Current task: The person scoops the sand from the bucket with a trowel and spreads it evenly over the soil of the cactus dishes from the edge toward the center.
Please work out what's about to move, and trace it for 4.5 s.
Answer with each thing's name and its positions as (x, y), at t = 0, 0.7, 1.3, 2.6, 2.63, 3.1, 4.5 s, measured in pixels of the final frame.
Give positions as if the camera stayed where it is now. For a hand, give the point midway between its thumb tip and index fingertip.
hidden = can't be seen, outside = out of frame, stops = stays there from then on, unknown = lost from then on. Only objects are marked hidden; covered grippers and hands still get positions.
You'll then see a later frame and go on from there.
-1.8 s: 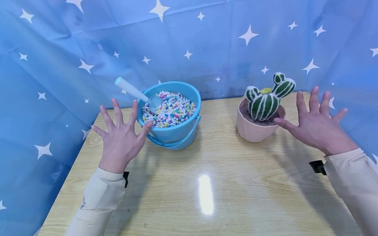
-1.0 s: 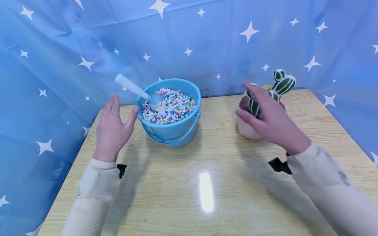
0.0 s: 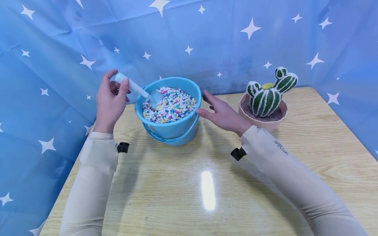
light blue trowel with white handle: (141, 91) (140, 92) (139, 98) (136, 100) (136, 100) (137, 98) (165, 88)
left hand: (128, 76) (132, 75) (126, 85) (117, 96) (117, 96) (118, 96) (141, 84)
right hand: (203, 98) (201, 98) (201, 98) (201, 98) (200, 99) (209, 99) (286, 109)

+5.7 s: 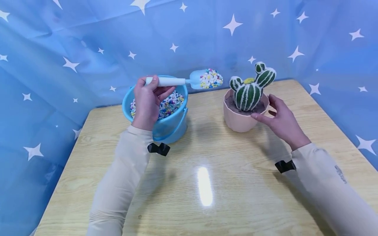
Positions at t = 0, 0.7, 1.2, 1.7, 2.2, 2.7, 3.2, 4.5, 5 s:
light blue trowel with white handle: (184, 81) (193, 86) (195, 86) (199, 86) (199, 87) (202, 86) (204, 87) (136, 79) (120, 85)
left hand: (160, 76) (173, 77) (178, 76) (181, 75) (183, 73) (187, 72) (193, 72) (114, 62) (104, 64)
right hand: (266, 103) (260, 105) (260, 105) (260, 105) (259, 106) (260, 107) (258, 107) stops

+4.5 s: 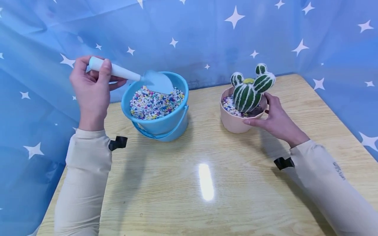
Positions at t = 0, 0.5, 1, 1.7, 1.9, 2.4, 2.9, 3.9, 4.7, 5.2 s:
light blue trowel with white handle: (134, 77) (118, 83) (118, 87) (123, 101) (124, 102) (125, 103) (127, 100) (143, 92) (169, 85) (184, 87)
left hand: (111, 60) (100, 62) (105, 61) (106, 87) (106, 90) (107, 93) (107, 92) (121, 89) (145, 79) (161, 78)

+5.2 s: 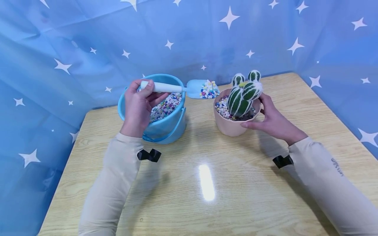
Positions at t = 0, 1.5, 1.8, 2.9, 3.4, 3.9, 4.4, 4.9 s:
light blue trowel with white handle: (179, 89) (189, 93) (190, 93) (192, 91) (144, 85) (119, 90) (106, 84) (111, 90)
left hand: (155, 81) (172, 79) (174, 77) (178, 70) (118, 69) (93, 70) (91, 54) (100, 66)

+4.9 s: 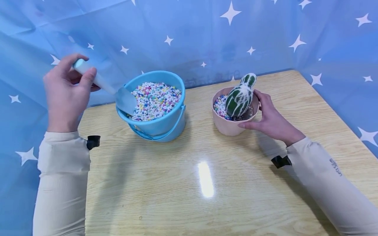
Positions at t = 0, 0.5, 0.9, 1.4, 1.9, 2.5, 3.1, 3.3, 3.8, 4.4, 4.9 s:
light blue trowel with white handle: (109, 88) (111, 100) (119, 101) (118, 102) (121, 102) (123, 97) (148, 87) (157, 85) (172, 83) (178, 86) (182, 87)
left hand: (97, 63) (93, 85) (101, 89) (98, 94) (100, 99) (101, 97) (122, 84) (131, 81) (147, 77) (154, 78) (159, 77)

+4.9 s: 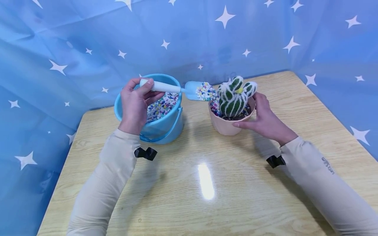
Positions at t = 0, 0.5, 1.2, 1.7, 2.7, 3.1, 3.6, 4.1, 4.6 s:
light blue trowel with white handle: (178, 89) (181, 92) (183, 94) (185, 94) (192, 93) (193, 92) (169, 89) (114, 87) (103, 85)
left hand: (155, 80) (159, 79) (163, 79) (166, 78) (178, 72) (180, 71) (146, 69) (90, 68) (91, 56)

